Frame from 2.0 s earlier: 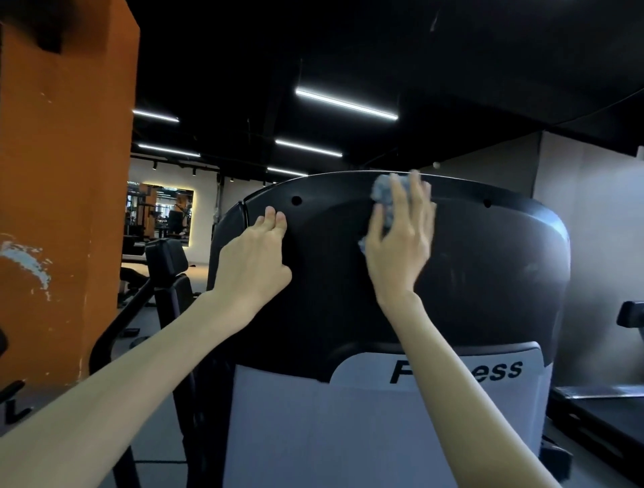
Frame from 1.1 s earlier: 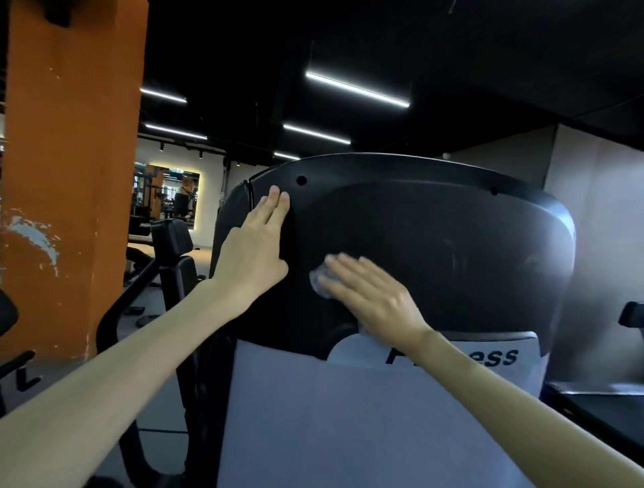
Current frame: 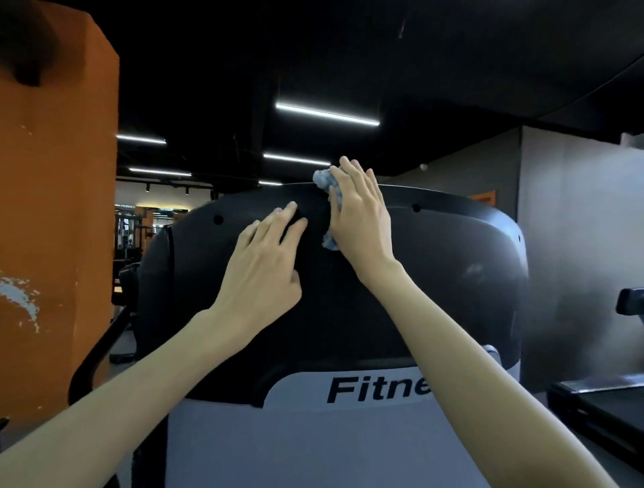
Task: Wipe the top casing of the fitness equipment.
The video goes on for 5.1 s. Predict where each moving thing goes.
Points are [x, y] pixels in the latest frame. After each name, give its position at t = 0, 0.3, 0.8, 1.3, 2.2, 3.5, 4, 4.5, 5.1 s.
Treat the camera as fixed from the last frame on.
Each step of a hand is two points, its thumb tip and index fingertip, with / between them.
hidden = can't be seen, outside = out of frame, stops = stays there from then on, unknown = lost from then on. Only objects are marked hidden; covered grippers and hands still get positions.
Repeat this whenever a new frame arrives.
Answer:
blue patterned cleaning cloth: [330, 198] [423, 199] [450, 207] [473, 214] [524, 282] [461, 308] [473, 258] [462, 245] [466, 226]
left hand: [279, 276]/[295, 223] [336, 249]/[345, 210] [423, 236]/[420, 199] [435, 235]/[423, 203] [435, 239]/[427, 204] [431, 237]/[428, 203] [429, 237]/[428, 201] [464, 231]/[453, 204] [487, 250]/[470, 225]
right hand: [337, 188]/[338, 171] [435, 188]/[433, 173] [458, 199]/[454, 180] [480, 210]/[479, 188] [529, 284]/[541, 272] [469, 322]/[479, 288] [481, 269]/[494, 237] [464, 250]/[490, 211] [500, 249]/[505, 222]

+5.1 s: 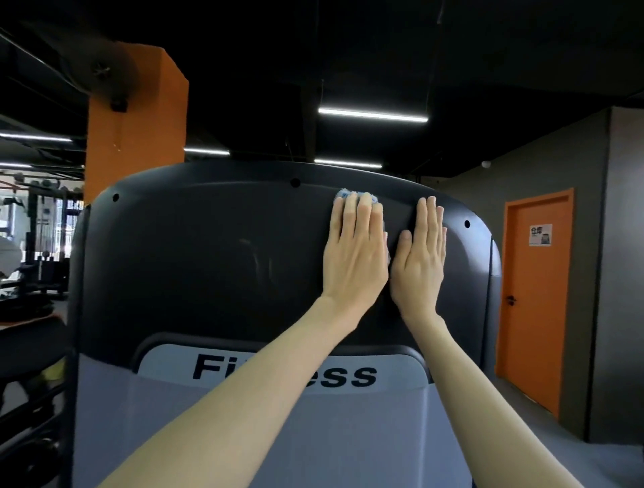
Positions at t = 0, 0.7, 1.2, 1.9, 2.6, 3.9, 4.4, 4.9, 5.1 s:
blue patterned cleaning cloth: [356, 203] [288, 261] [281, 258] [312, 294] [177, 290] [151, 349] [243, 341] [291, 294] [281, 205]
left hand: [378, 231]/[368, 203] [311, 291]/[325, 261] [286, 281]/[309, 253] [317, 316]/[343, 297] [181, 291]/[157, 265] [150, 348]/[125, 328] [263, 363]/[252, 320] [300, 324]/[325, 287] [294, 223]/[294, 178]
right hand: [412, 233]/[427, 202] [414, 236]/[426, 204] [413, 238]/[425, 206] [415, 238]/[426, 206] [416, 243]/[426, 210] stops

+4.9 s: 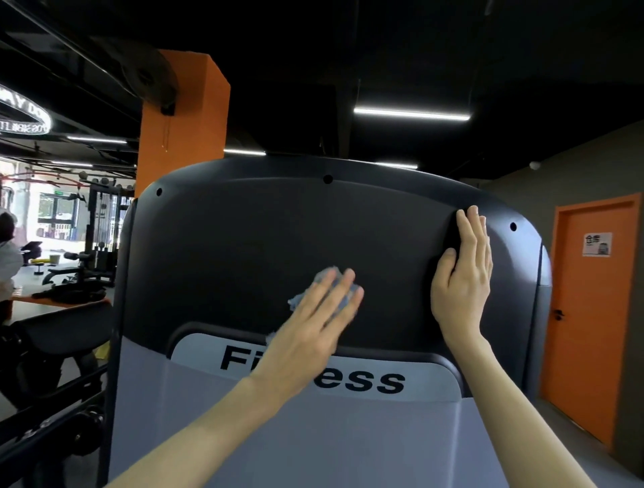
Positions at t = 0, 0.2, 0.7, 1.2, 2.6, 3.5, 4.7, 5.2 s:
blue patterned cleaning cloth: [320, 292] [313, 202] [349, 173] [423, 181] [460, 352] [455, 255] [442, 309] [434, 343]
left hand: [328, 323]/[355, 286] [326, 220]/[327, 174] [374, 183]/[371, 164] [449, 198]/[457, 166] [489, 393]/[506, 384] [478, 271]/[501, 251] [462, 331]/[482, 332] [470, 374]/[482, 377]
right hand: [456, 251]/[466, 213] [457, 250]/[466, 214] [498, 249]/[515, 221] [534, 256]/[547, 234] [553, 371]/[543, 316] [517, 349]/[541, 307] [537, 378]/[539, 310] [537, 382]/[541, 310]

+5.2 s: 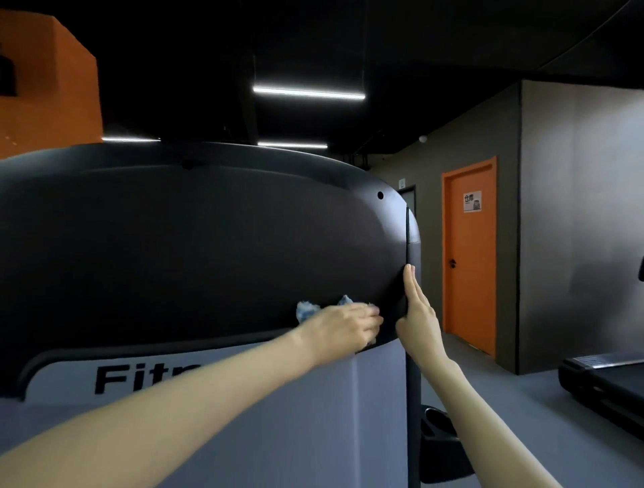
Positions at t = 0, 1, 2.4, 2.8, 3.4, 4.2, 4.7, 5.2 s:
blue patterned cleaning cloth: [327, 312] [221, 302] [81, 357] [33, 297] outside outside outside outside
left hand: [357, 332]/[370, 332] [220, 320]/[234, 280] [43, 386]/[100, 334] unknown
right hand: [412, 324]/[410, 264] [343, 318]/[332, 263] [255, 350]/[228, 302] [142, 329]/[106, 273] [18, 270]/outside outside outside outside

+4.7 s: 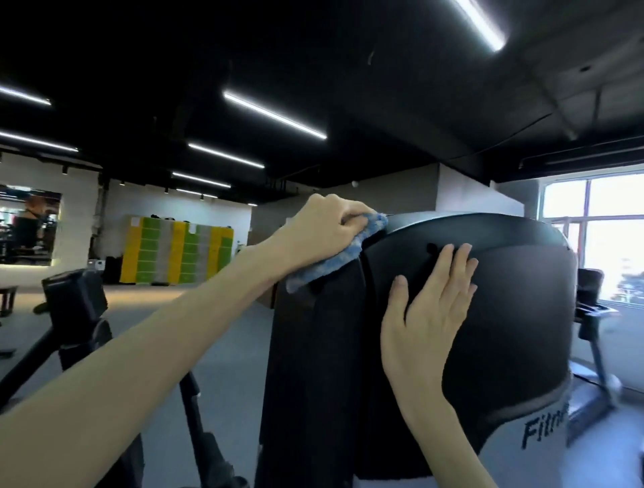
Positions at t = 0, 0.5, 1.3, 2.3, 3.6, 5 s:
blue patterned cleaning cloth: [344, 250] [369, 227] [387, 218] [365, 237] [313, 242] [316, 297]
left hand: [363, 214]/[379, 209] [374, 217]/[380, 206] [393, 205]/[407, 201] [379, 217]/[396, 211] [305, 244]/[316, 221] [323, 336]/[348, 319]
right hand: [406, 277]/[455, 245] [404, 275]/[450, 243] [446, 253]/[446, 227] [454, 270]/[446, 228] [359, 289]/[387, 256] [431, 370]/[464, 342]

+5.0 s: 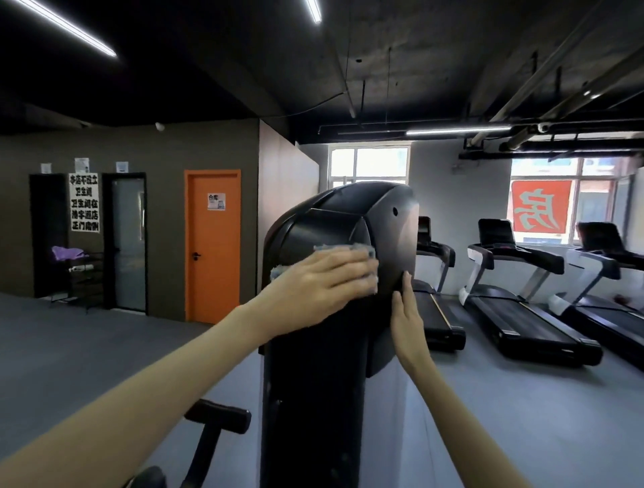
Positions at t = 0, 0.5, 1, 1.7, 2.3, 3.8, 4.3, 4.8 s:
blue patterned cleaning cloth: [337, 258] [342, 306] [326, 380] [338, 339] [310, 306] [282, 266] [277, 339] [269, 321]
left hand: [356, 286]/[374, 269] [363, 340]/[380, 326] [355, 415]/[364, 406] [359, 358]/[375, 345] [310, 322]/[305, 290] [270, 264]/[267, 249] [268, 331]/[266, 313] [259, 316]/[261, 298]
right hand: [396, 292]/[406, 271] [397, 295]/[407, 275] [396, 296]/[407, 278] [393, 320]/[402, 293] [374, 315]/[389, 285] [373, 322]/[389, 295] stops

